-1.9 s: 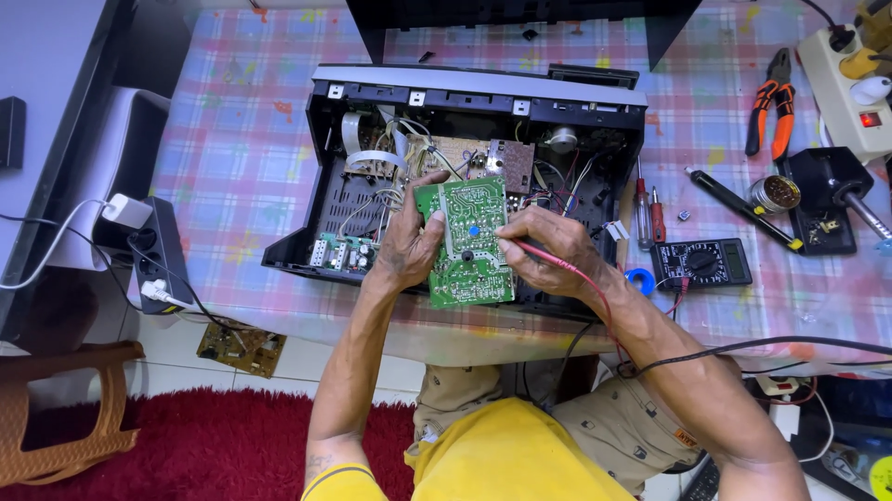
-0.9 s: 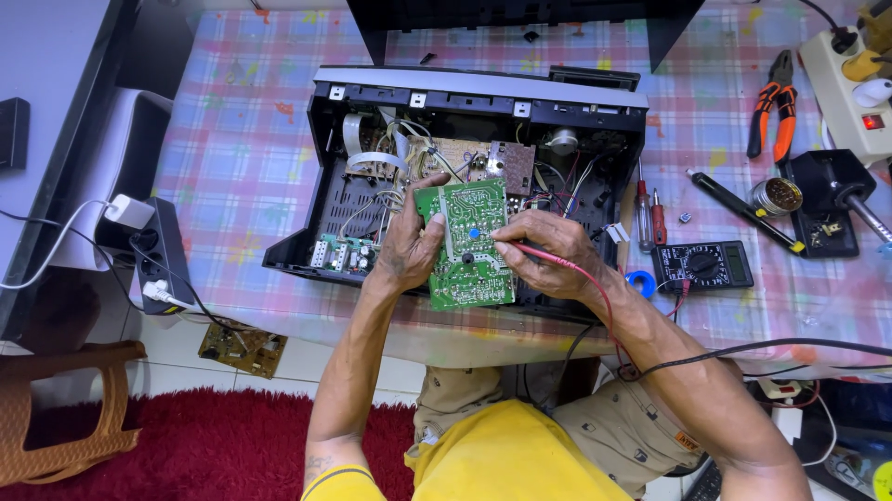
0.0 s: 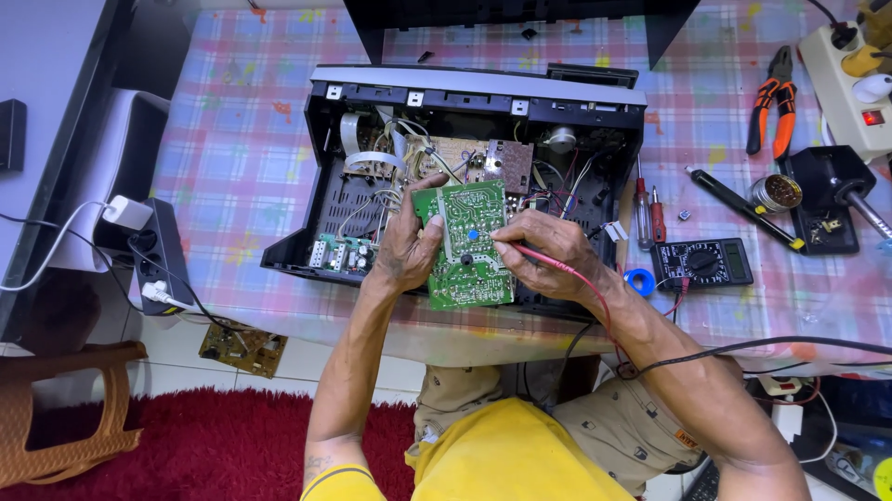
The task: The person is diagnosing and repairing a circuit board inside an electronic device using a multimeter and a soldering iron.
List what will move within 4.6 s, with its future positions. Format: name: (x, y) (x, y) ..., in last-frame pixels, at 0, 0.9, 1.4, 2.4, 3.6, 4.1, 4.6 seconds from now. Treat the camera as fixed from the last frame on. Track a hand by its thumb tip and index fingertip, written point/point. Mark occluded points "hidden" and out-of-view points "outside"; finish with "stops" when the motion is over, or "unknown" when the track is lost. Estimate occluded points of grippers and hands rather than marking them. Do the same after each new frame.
red multimeter probe: (538, 255) (549, 249) (558, 239) (534, 238) (512, 225) stops
left hand: (437, 223)/(442, 182) (435, 223)/(440, 183) (437, 221)/(442, 181) (437, 224)/(443, 191) (443, 230)/(447, 205) stops
right hand: (496, 245)/(491, 242) (510, 231)/(506, 231) (518, 221)/(514, 223) (508, 223)/(505, 205) (476, 217)/(469, 207) stops

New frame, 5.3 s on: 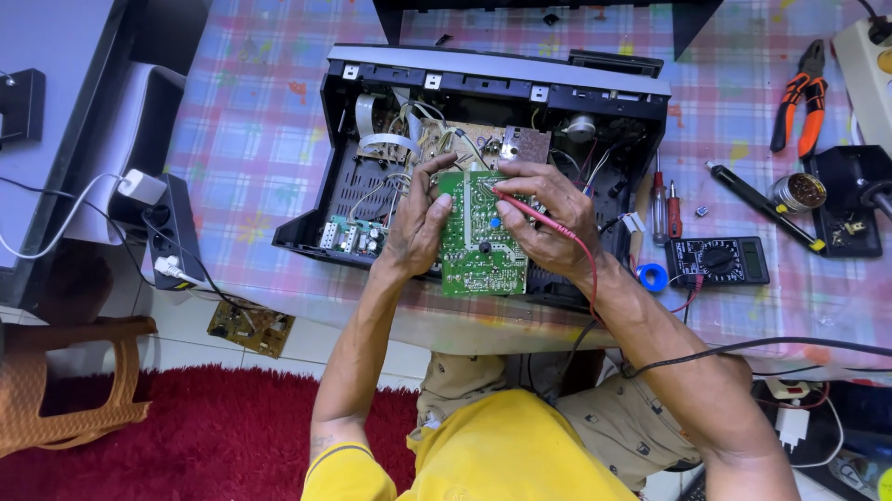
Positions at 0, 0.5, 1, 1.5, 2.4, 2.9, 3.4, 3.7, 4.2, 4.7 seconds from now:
green circuit board: (482, 234) (487, 231) (487, 227) (490, 218) (487, 218) (468, 209) (348, 212) (298, 248) (475, 190) (474, 186)
red multimeter probe: (537, 216) (540, 212) (550, 220) (521, 293) (518, 300) (547, 263) (454, 200) (559, 210) stops
left hand: (441, 198)/(452, 161) (440, 258)/(454, 213) (442, 264)/(460, 216) (444, 261)/(459, 212) (457, 268)/(468, 214) (454, 260)/(453, 190) (383, 259)/(359, 231) (356, 294)/(314, 273) (496, 250)/(432, 185) (499, 241)/(433, 183)
right hand: (501, 201)/(495, 190) (504, 199)/(500, 185) (511, 206)/(507, 194) (481, 282)/(479, 273) (475, 283)/(477, 281) (519, 248)/(519, 237) (474, 203)/(448, 177) (502, 195)/(491, 166) outside unknown

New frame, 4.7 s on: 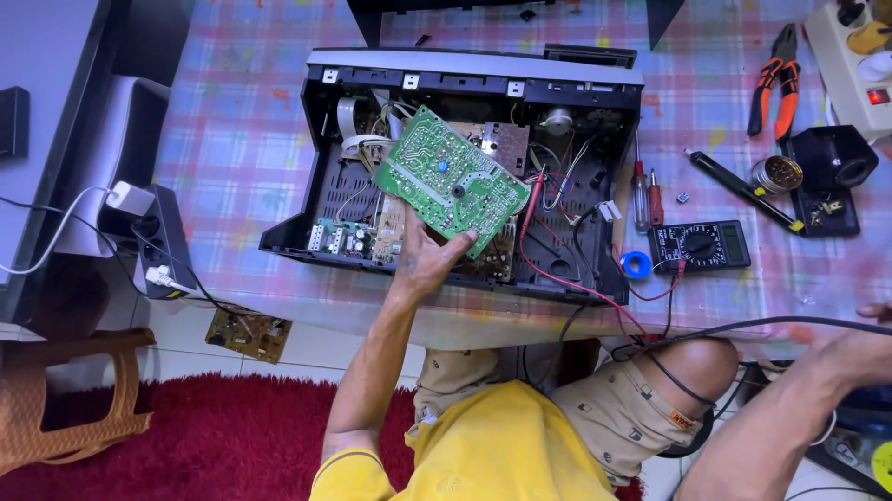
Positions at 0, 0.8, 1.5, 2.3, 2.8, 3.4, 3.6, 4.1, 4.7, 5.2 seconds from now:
blue-handled soldering iron: hidden (598, 285) (587, 268) stops
left hand: (477, 232)/(412, 178) (475, 236)/(444, 193) (478, 236)/(444, 186) stops

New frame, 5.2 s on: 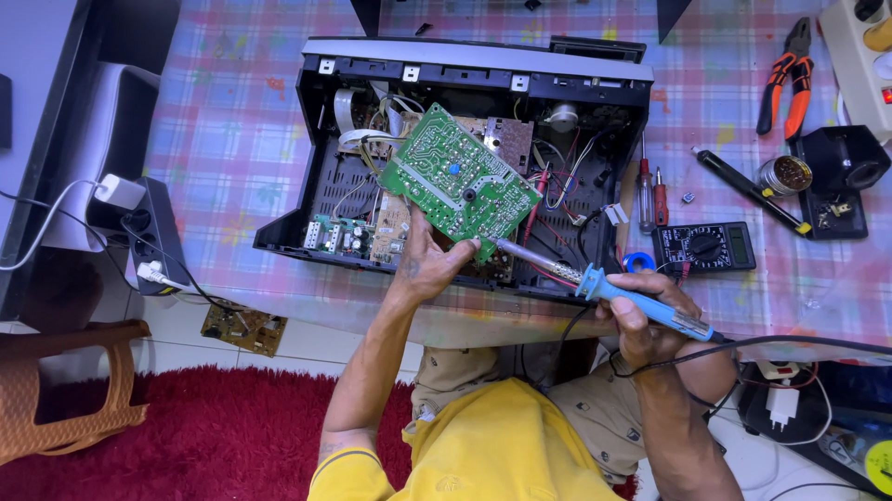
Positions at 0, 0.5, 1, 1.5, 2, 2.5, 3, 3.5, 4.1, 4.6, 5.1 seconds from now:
green circuit board: (460, 181) (461, 182) (464, 183) (459, 182) (461, 181) (469, 185) (410, 168) (407, 169) (466, 181) (468, 183) (446, 210)
blue-handled soldering iron: (596, 284) (596, 284) (589, 291) (597, 294) (589, 287) (591, 280) (620, 254) (581, 253) (615, 260) (634, 248) (645, 248)
left hand: (469, 240)/(438, 184) (467, 240)/(439, 183) (468, 240)/(443, 188) (467, 238)/(443, 186) (465, 240)/(440, 187) (465, 240)/(445, 186) (444, 216)/(406, 216) (443, 210)/(417, 197) (479, 229)/(442, 180) (467, 254)/(434, 217) (463, 268)/(411, 261)
right hand: (615, 298)/(610, 282) (610, 297)/(604, 280) (595, 301)/(605, 296) (608, 311)/(610, 298) (603, 302)/(604, 289) (609, 285)/(607, 288) (647, 281)/(642, 244) (583, 267)/(597, 240) (626, 271)/(633, 253) (642, 267)/(655, 246) (650, 271)/(669, 247)

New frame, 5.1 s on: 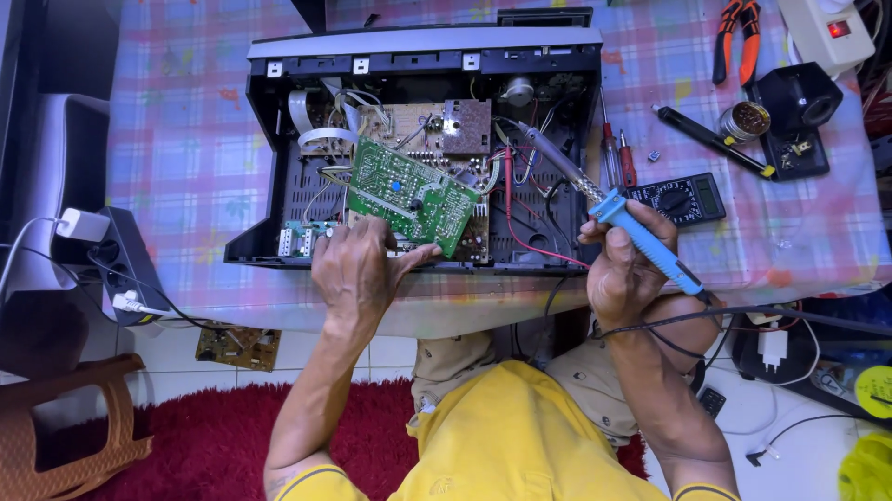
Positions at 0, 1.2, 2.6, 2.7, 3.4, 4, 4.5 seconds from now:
green circuit board: (413, 196) (452, 167) (435, 167) (433, 164) stops
blue-handled soldering iron: (612, 207) (860, 205) (679, 165) (736, 157) (505, 166) (508, 156) (511, 144)
blue solder wire spool: (612, 224) (612, 224) (639, 198) (649, 196) (463, 216) (436, 204) (428, 217)
left hand: (437, 252)/(384, 252) (473, 194)/(421, 139) (456, 205)/(466, 191) (451, 207)/(470, 194) (466, 222)/(471, 195) (443, 213)/(453, 187) (456, 208)/(454, 207)
right hand: (620, 229)/(635, 203) (821, 230)/(853, 215) (652, 202)/(654, 174) (667, 193)/(696, 175) (478, 219)/(489, 182) (488, 203)/(490, 174) (494, 187)/(491, 156)

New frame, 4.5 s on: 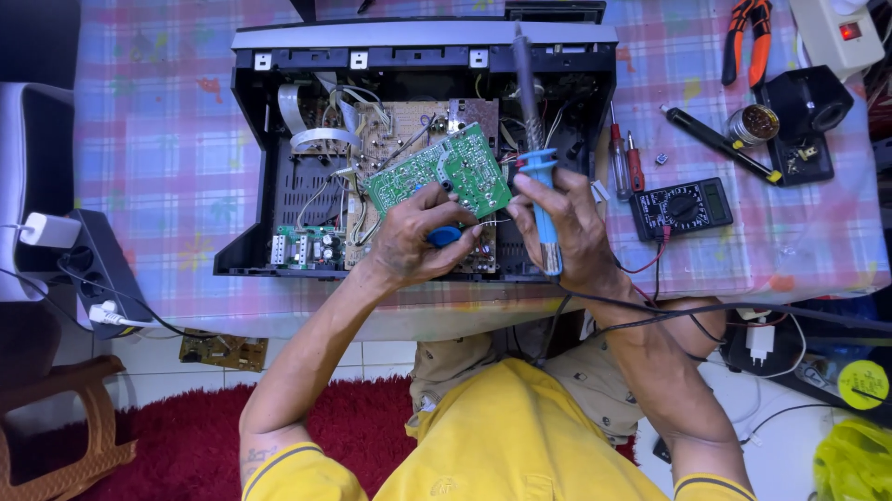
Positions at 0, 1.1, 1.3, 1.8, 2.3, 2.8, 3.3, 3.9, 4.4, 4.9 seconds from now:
blue-handled soldering iron: (537, 163) (584, 204) (595, 246) (583, 250) (579, 245) (588, 232) (594, 226) (585, 236) (580, 241) (577, 248)
blue solder wire spool: (443, 235) (438, 204) (439, 203) (441, 203) stops
left hand: (473, 227)/(471, 226) (464, 201)/(455, 203) stops
right hand: (516, 207)/(516, 176) (571, 249)/(577, 215) (603, 270)/(609, 243) (585, 262)/(589, 254) (586, 256)/(586, 246) (603, 239)/(598, 225) (610, 232)/(606, 217) (596, 241)/(593, 229) (591, 246)/(590, 236) (583, 255)/(587, 249)

